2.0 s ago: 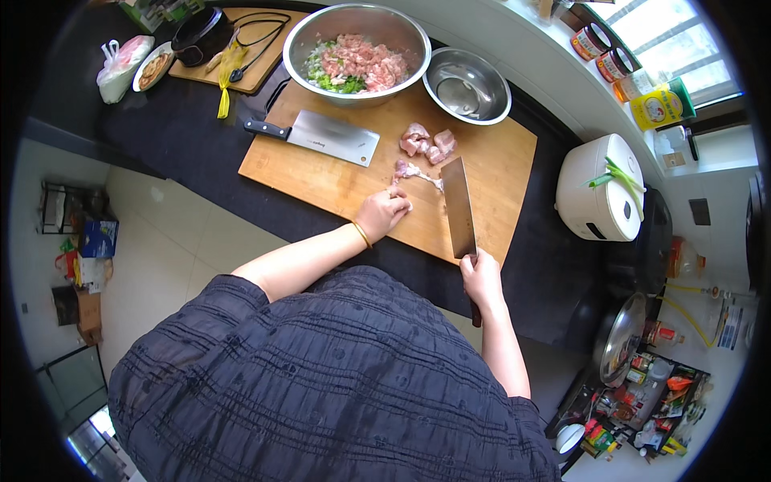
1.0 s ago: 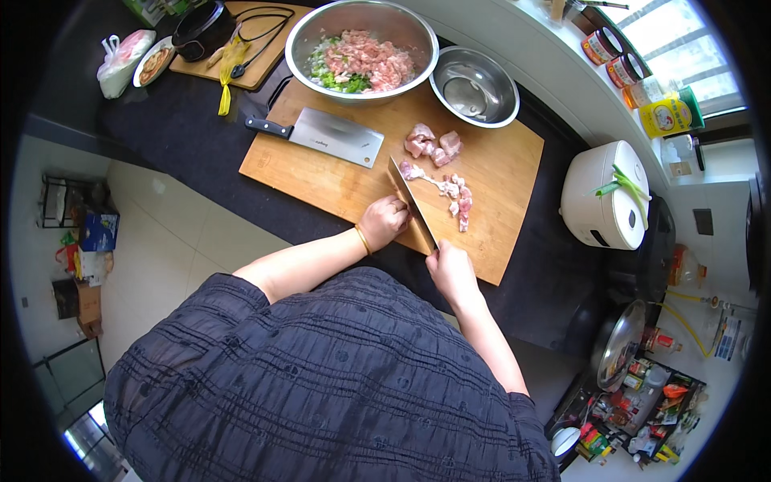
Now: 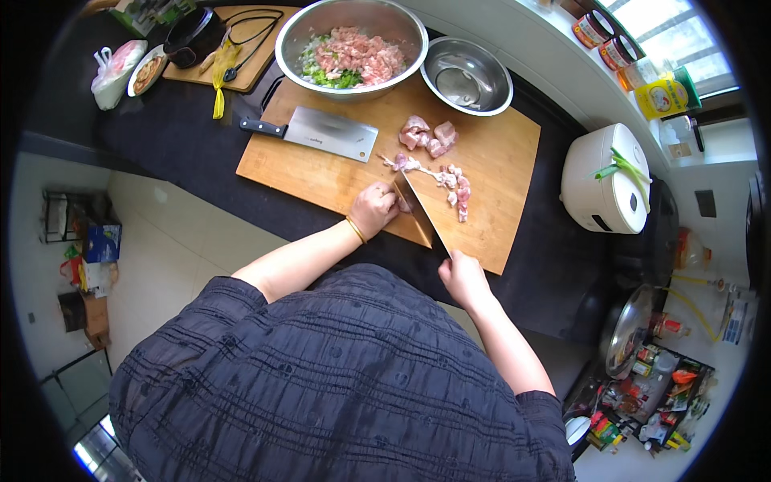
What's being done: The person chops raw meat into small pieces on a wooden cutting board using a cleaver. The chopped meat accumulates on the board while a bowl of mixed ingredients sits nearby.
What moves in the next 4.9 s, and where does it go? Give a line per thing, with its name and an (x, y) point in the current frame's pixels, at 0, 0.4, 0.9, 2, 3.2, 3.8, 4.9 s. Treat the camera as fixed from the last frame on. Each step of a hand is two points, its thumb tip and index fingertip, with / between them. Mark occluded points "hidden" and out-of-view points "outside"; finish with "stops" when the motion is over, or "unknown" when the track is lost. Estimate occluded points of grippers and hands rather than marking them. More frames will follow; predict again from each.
cleaver with dark blade and brown wooden handle: (423, 217) (412, 193) (428, 213) (432, 213) (496, 233) (502, 241) (494, 236)
left hand: (397, 204)/(394, 200) (393, 207)/(390, 203) (398, 206)/(400, 201) (395, 206)/(395, 203) (466, 118)/(465, 114) (472, 114)/(467, 109) (436, 145)/(446, 133)
right hand: (443, 260)/(449, 262) (431, 237)/(436, 239) (448, 261)/(453, 265) (447, 259)/(449, 261) (486, 278)/(484, 289) (493, 283)/(492, 292) (485, 281)/(485, 294)

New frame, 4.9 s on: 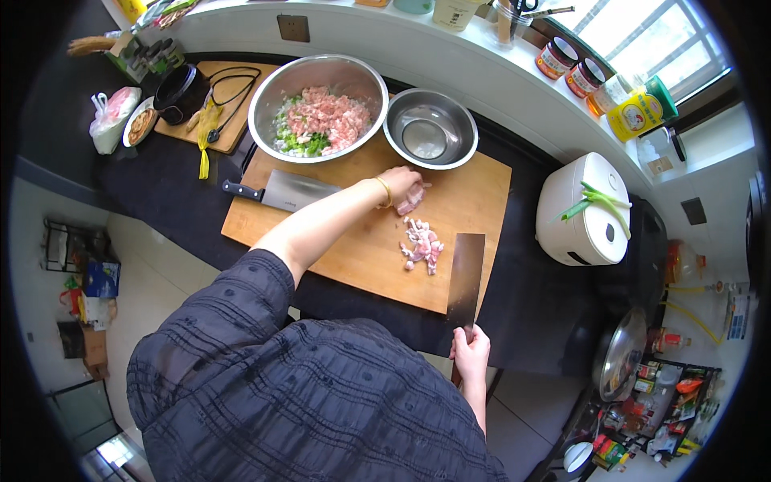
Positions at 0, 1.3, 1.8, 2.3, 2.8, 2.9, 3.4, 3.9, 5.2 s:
cleaver with dark blade and brown wooden handle: (465, 284) (415, 263) (404, 268) (396, 258) (384, 237) (392, 260) (395, 276) (399, 257) (391, 269)
pink chunk of raw meat: (411, 196) (381, 257) (383, 258) (382, 259) (376, 249) (375, 249) (373, 254) stops
left hand: (407, 199)/(416, 185) (381, 265)/(388, 262) (380, 269)/(386, 265) (380, 270)/(386, 265) (372, 257)/(378, 250) (372, 258)/(377, 251) (373, 264)/(377, 256) stops
right hand: (459, 328)/(459, 340) (427, 309)/(428, 313) (419, 309)/(425, 311) (412, 299)/(418, 299) (397, 279)/(403, 281) (405, 299)/(411, 300) (407, 313)/(413, 314) (414, 296)/(418, 297) (405, 305)/(411, 307)

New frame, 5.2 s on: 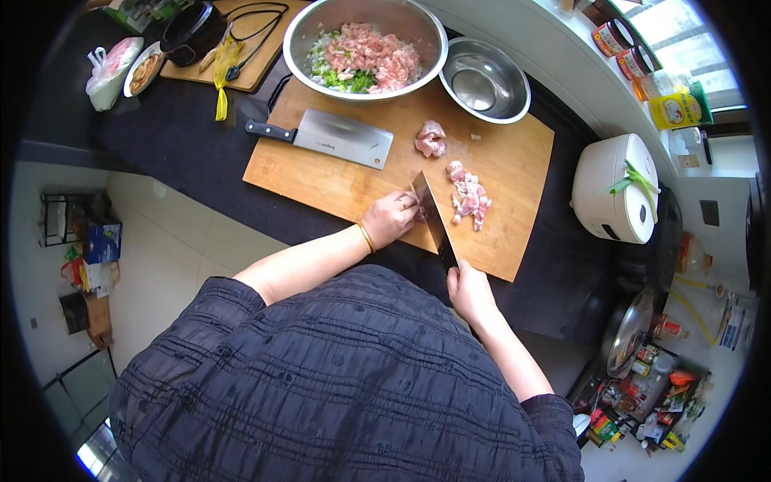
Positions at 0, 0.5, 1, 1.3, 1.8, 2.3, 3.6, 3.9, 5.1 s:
cleaver with dark blade and brown wooden handle: (435, 223) (427, 202) (422, 182) (428, 201) (452, 205) (440, 212) (446, 214) (442, 206) (432, 184)
pink chunk of raw meat: (417, 208) (416, 207) (419, 205) (418, 208) (420, 206) (417, 208) (434, 217) stops
left hand: (413, 219)/(419, 210) (414, 220)/(418, 210) (414, 220)/(419, 210) (413, 220)/(419, 210) (412, 220)/(418, 210) (412, 216)/(416, 206) (429, 227)/(435, 218) stops
right hand: (449, 263)/(453, 265) (440, 247)/(444, 249) (433, 234)/(437, 235) (436, 244)/(440, 246) (461, 251)/(462, 254) (457, 257)/(460, 257) (460, 261)/(463, 264) (457, 254)/(459, 255) (445, 236)/(448, 238)

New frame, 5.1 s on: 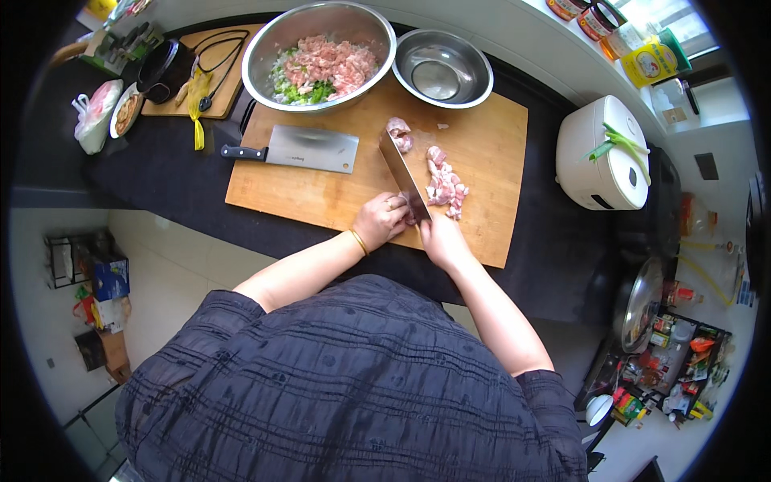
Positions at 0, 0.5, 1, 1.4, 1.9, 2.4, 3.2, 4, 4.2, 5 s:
cleaver with dark blade and brown wooden handle: (405, 180) (399, 173) (443, 182) (435, 217) (409, 190) (440, 181) (430, 220) (412, 188) stops
right hand: (425, 229)/(429, 231) (418, 220)/(423, 223) (453, 224)/(456, 234) (457, 261)/(461, 263) (431, 233)/(436, 235) (453, 227)/(455, 228) (454, 263)/(459, 266) (430, 227)/(434, 228) (431, 225)/(434, 228) (431, 230)/(437, 233)

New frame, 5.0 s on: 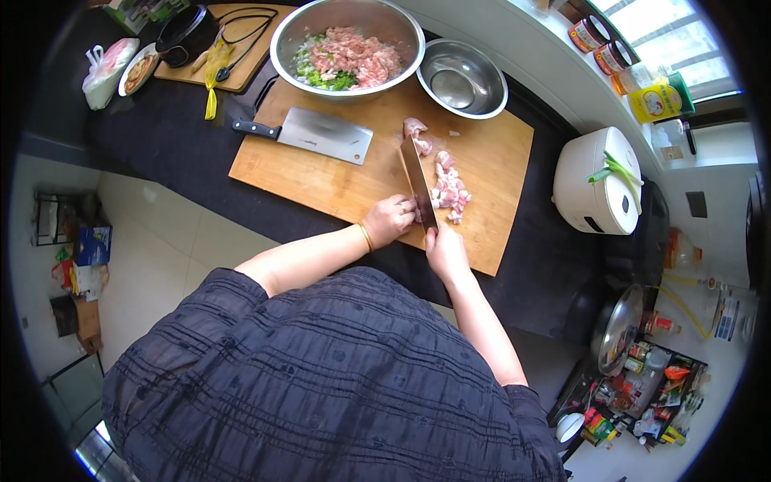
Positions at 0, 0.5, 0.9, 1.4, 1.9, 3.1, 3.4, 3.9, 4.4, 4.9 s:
cleaver with dark blade and brown wooden handle: (419, 186) (430, 177) (444, 210) (441, 221) (431, 220) (431, 223) (443, 197) (429, 221) (420, 208) (427, 221)
right hand: (431, 232)/(435, 236) (434, 218)/(436, 222) (451, 257)/(453, 261) (447, 267)/(449, 272) (443, 263)/(446, 268) (443, 266)/(446, 267) (447, 239)/(449, 244) (438, 265)/(441, 267) (432, 253)/(436, 256) (437, 262)/(441, 267)

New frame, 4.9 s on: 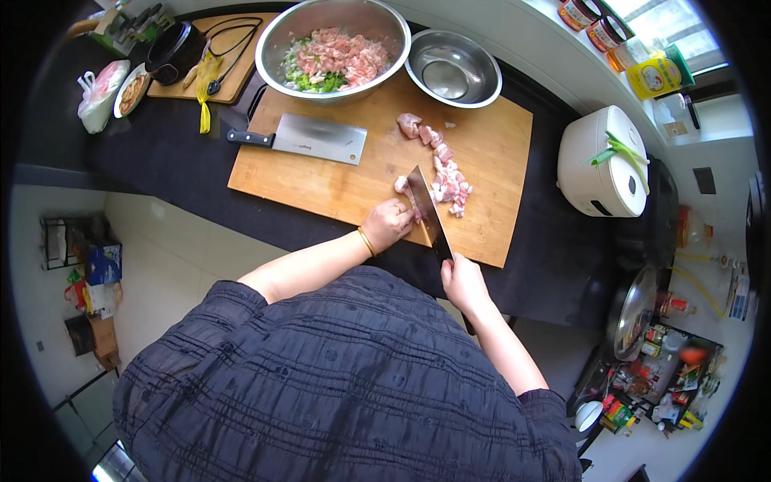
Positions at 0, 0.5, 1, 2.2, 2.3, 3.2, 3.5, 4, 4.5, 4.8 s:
cleaver with dark blade and brown wooden handle: (430, 216) (449, 192) (435, 200) (423, 188) (414, 167) (442, 187) (435, 209) (440, 208) (435, 209) (433, 206)
left hand: (411, 223)/(415, 214) (408, 214)/(404, 206) (409, 195)/(406, 190) (414, 199)/(411, 193) (414, 198)/(411, 192) (410, 204)/(407, 199) (417, 213)/(411, 210) (418, 206)/(413, 199) (419, 212)/(415, 208) (418, 213)/(415, 209)
right hand: (443, 257)/(448, 261) (453, 240)/(454, 241) (449, 246)/(452, 251) (439, 231)/(443, 231) (430, 210)/(434, 210) (454, 234)/(456, 235) (456, 253)/(460, 256) (457, 252)/(460, 258) stops

